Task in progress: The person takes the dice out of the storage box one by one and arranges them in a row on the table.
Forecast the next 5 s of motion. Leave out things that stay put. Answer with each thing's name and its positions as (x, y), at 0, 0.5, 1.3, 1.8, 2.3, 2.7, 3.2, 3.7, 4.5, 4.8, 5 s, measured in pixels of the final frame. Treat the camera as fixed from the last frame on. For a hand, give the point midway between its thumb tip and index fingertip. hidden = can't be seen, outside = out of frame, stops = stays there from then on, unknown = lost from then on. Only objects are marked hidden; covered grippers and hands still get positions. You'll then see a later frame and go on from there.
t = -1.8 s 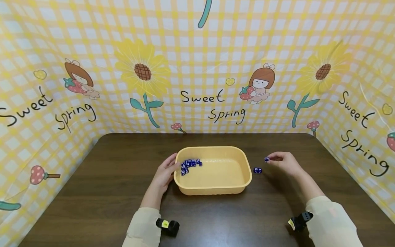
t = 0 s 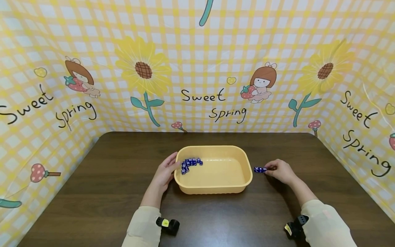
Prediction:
right hand: (258, 169) (257, 169) (258, 163) (259, 151) (261, 138) (260, 131) (251, 125) (230, 128) (197, 144) (188, 151) (184, 154)

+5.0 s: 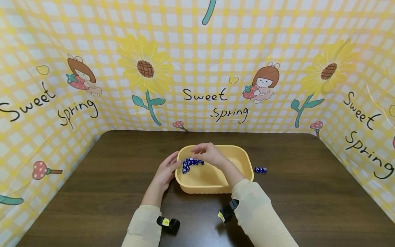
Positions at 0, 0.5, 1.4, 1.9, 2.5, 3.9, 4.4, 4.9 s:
blue die with white pips: (188, 169) (188, 169) (188, 169) (188, 169) (188, 168) (190, 158) (197, 148) (207, 142)
right hand: (185, 153) (183, 161) (182, 168) (182, 169) (182, 170) (185, 159) (190, 150) (200, 144)

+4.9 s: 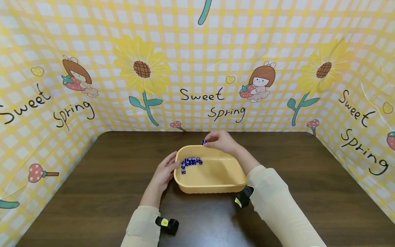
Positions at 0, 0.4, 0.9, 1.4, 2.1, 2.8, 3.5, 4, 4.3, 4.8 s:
blue die with white pips: (204, 142) (215, 134) (236, 130) (256, 135) (272, 154) (271, 164) (268, 167) stops
right hand: (198, 144) (208, 135) (229, 131) (248, 136) (265, 154) (263, 164) (260, 167) stops

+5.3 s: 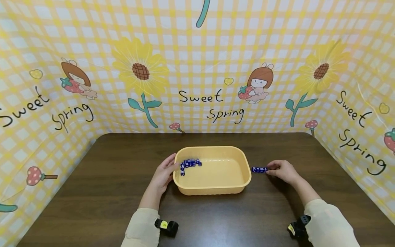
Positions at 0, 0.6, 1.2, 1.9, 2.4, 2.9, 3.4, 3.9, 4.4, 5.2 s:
right hand: (259, 168) (267, 157) (270, 137) (254, 128) (236, 129) (214, 138) (196, 150) (186, 160) (180, 165) (179, 171)

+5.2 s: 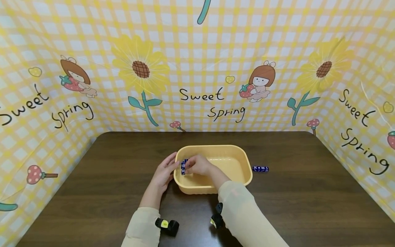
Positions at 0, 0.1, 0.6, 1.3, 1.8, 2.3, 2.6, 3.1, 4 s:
blue die with white pips: (183, 172) (183, 172) (183, 172) (183, 172) (184, 171) (187, 165) (193, 161) (206, 148) (230, 136)
right hand: (179, 170) (179, 170) (179, 173) (178, 173) (179, 172) (182, 165) (188, 161) (199, 149) (223, 136)

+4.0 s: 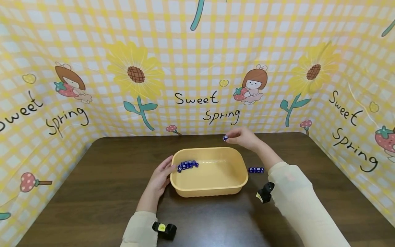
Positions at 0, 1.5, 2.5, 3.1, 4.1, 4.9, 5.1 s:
blue die with white pips: (225, 138) (267, 161) (268, 168) stops
right hand: (219, 138) (260, 162) (260, 169) (259, 170) (258, 169) (264, 161) (266, 157)

